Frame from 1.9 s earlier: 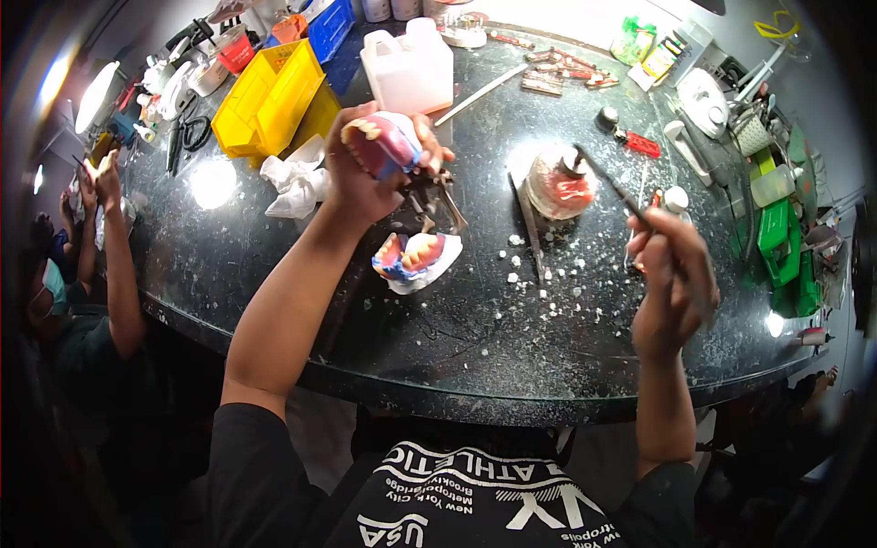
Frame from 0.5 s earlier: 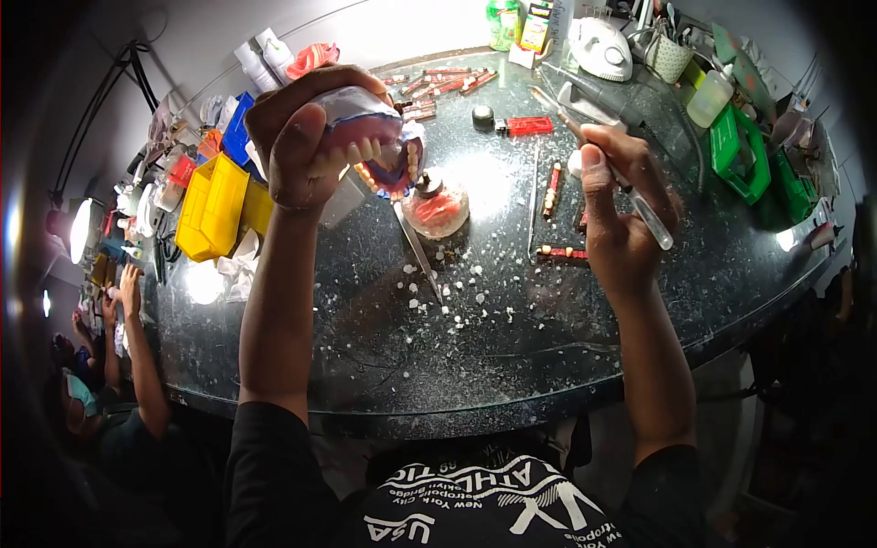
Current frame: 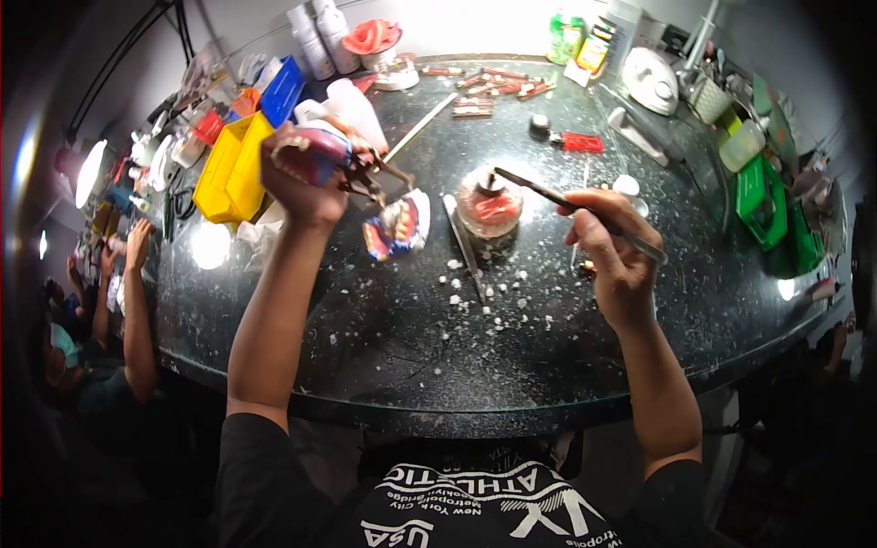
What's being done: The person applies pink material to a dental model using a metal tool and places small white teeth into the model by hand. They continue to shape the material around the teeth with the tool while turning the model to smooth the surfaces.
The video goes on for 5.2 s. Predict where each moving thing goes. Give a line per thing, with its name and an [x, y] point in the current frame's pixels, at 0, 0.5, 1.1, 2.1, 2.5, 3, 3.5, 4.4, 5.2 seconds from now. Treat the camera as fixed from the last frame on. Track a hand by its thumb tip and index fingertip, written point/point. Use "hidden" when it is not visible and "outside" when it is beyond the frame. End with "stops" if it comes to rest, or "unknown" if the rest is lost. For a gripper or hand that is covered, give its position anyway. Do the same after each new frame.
hinged articulator with upper and lower denture models: [356, 181] [373, 223] stops
metal wax knife with dark handle: [578, 208] [481, 300] [445, 327] [428, 337] [430, 339] [440, 327] [556, 224] [423, 335] [552, 214]
left hand: [277, 124]/[331, 121] [327, 147]/[373, 166] [328, 149]/[383, 159] [330, 147]/[384, 157] [328, 148]/[386, 155] [328, 149]/[382, 163] [320, 144]/[375, 166] [328, 143]/[378, 167] [329, 146]/[374, 170]
right hand: [582, 216]/[571, 201] [492, 312]/[479, 294] [455, 338]/[442, 325] [445, 352]/[426, 340] [448, 356]/[427, 343] [459, 344]/[439, 329] [555, 233]/[551, 212] [437, 347]/[422, 339] [562, 226]/[557, 208]

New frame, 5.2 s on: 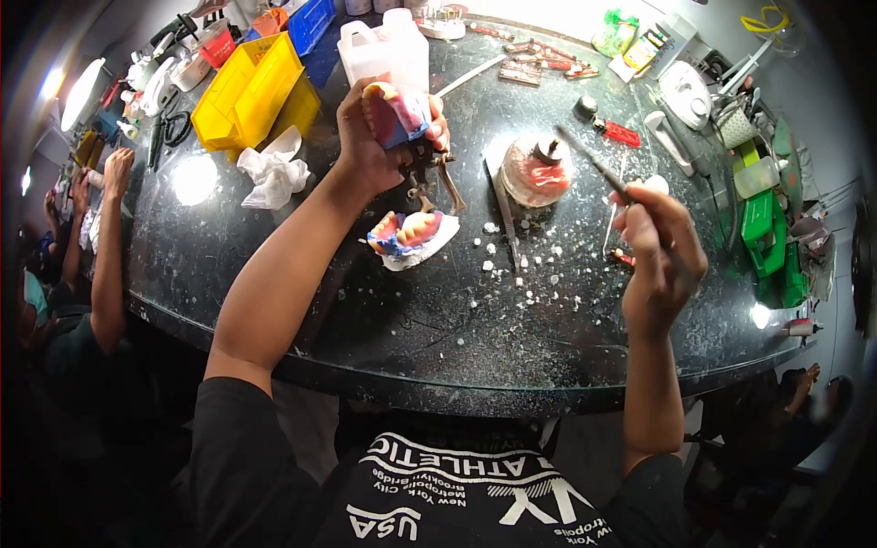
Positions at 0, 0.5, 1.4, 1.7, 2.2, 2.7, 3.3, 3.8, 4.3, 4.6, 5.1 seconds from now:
metal wax knife with dark handle: [628, 197] [489, 302] [632, 195] [513, 303] [490, 302] [485, 301] [485, 301] [652, 189] [589, 205] [572, 218] [572, 218]
left hand: [383, 72]/[431, 109] [381, 68]/[434, 106] [382, 69]/[439, 99] [375, 70]/[437, 90] [376, 70]/[430, 102] [376, 68]/[426, 104] [381, 66]/[431, 103] [375, 71]/[423, 107] [373, 65]/[425, 91] [394, 75]/[438, 95] [395, 77]/[432, 116]
right hand: [635, 212]/[633, 192] [498, 312]/[491, 302] [639, 210]/[637, 192] [519, 314]/[513, 299] [497, 314]/[491, 302] [493, 313]/[485, 304] [493, 315]/[486, 304] [650, 202]/[647, 185] [610, 223]/[598, 182] [451, 292]/[435, 225] [402, 280]/[381, 225]

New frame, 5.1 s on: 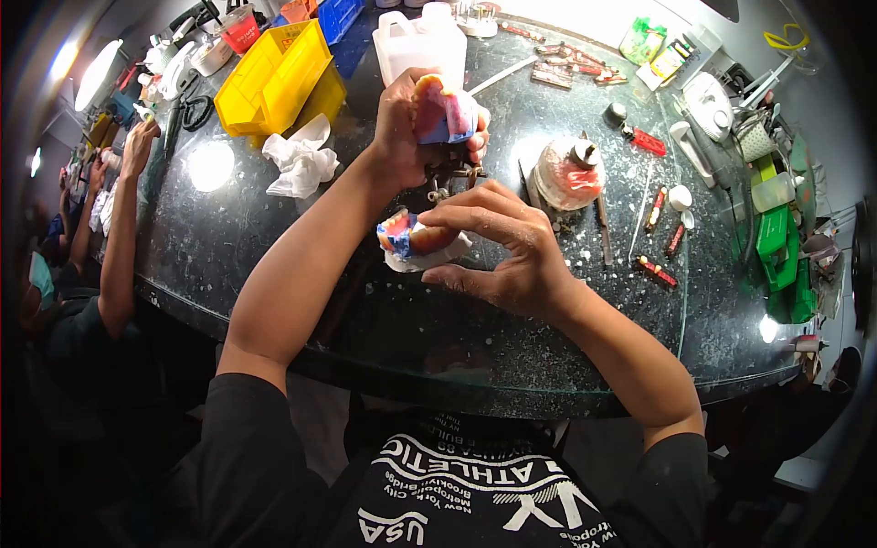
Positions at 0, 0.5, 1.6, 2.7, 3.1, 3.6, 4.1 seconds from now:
right hand: [438, 277]/[424, 220] [432, 279]/[416, 229] [433, 279]/[416, 231] [445, 237]/[432, 216] stops

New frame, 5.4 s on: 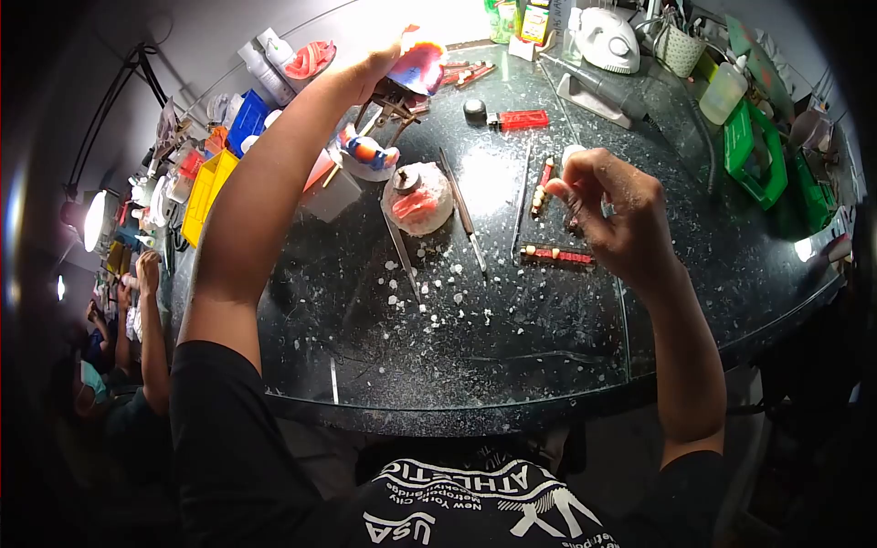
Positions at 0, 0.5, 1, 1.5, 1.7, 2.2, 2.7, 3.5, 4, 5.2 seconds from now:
hinged articulator with upper and lower denture models: [392, 107] [395, 106] [316, 160] [258, 256] [265, 262] [268, 301] [275, 337] [287, 341] [316, 346] [284, 333]
left hand: [418, 27]/[422, 45] [426, 29]/[427, 55] [295, 76]/[328, 102] [205, 201]/[235, 222] [210, 224]/[229, 221] [209, 296]/[239, 274] [309, 408]/[281, 342] [309, 422]/[282, 341] [257, 334]/[266, 307] [312, 401]/[284, 332]
right hand: [558, 188]/[573, 188] [571, 176]/[570, 169] [558, 187]/[579, 190] [538, 193]/[548, 194] [480, 218]/[489, 222] [280, 374]/[361, 313] [456, 207]/[456, 187] [329, 290]/[323, 283] [318, 316]/[302, 300] [436, 189]/[431, 178]

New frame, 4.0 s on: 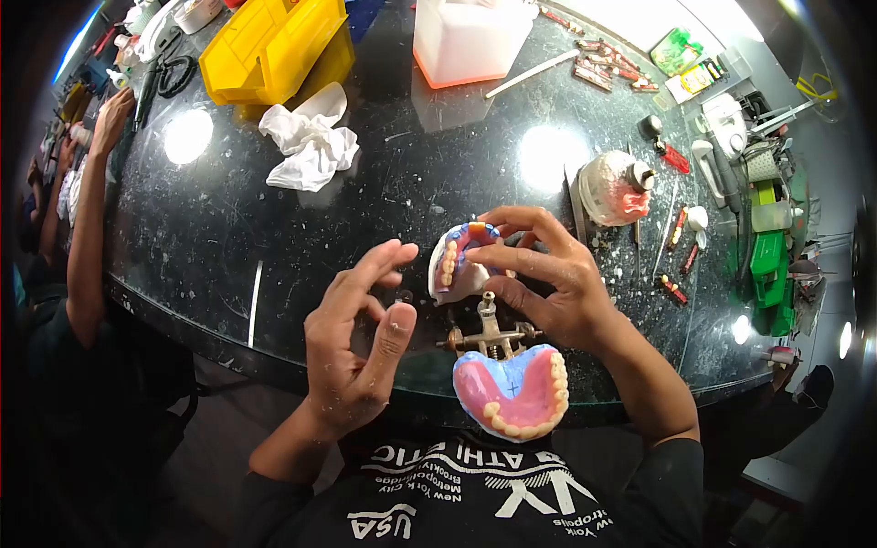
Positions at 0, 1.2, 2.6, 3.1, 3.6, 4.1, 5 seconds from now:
hinged articulator with upper and lower denture models: [491, 333] [522, 331] [660, 229] [712, 264] [561, 179] [515, 164] [556, 185]
metal wax knife with dark handle: [637, 238] [637, 238] [681, 221] [719, 236] [745, 204] [717, 208] [652, 274]
left hand: [410, 307]/[392, 245] [559, 431]/[505, 324] [619, 317]/[665, 262] [708, 316]/[714, 214] [548, 87]/[577, 62] [513, 120]/[531, 69] [582, 77]/[567, 123]
right hand: [493, 287]/[477, 257] [676, 215]/[679, 204] [679, 255]/[685, 237] [732, 254]/[724, 233] [770, 219]/[751, 197] [734, 223]/[725, 202] [649, 284]/[653, 262]

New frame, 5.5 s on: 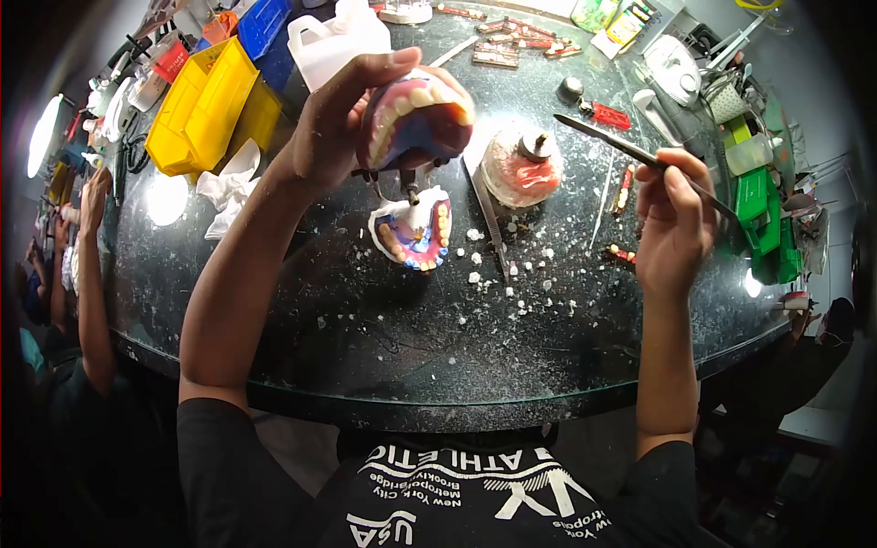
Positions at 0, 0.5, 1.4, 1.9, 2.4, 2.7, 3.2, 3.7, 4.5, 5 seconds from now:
hinged articulator with upper and lower denture models: [411, 175] [417, 168] [403, 168] [399, 166] [403, 175] [403, 174] [401, 175] [395, 156] [342, 179] [321, 179]
metal wax knife with dark handle: [650, 160] [642, 163] [638, 163] [639, 162] [543, 228] [543, 234] [549, 240] [598, 209] [648, 166] [642, 170]
left hand: [379, 79]/[425, 71] [367, 56]/[430, 90] [355, 57]/[417, 103] [397, 6]/[426, 104] [435, 29]/[428, 110] [433, 29]/[429, 105] [436, 30]/[421, 114] [388, 21]/[411, 94] [169, 45]/[329, 56] [191, 15]/[306, 68]
right hand: [675, 173]/[663, 150] [664, 171]/[649, 154] [661, 172]/[647, 155] [665, 173]/[652, 155] [536, 238]/[534, 216] [533, 242]/[535, 218] [540, 248]/[541, 224] [611, 217]/[608, 194] [671, 183]/[665, 162] [670, 184]/[660, 163]

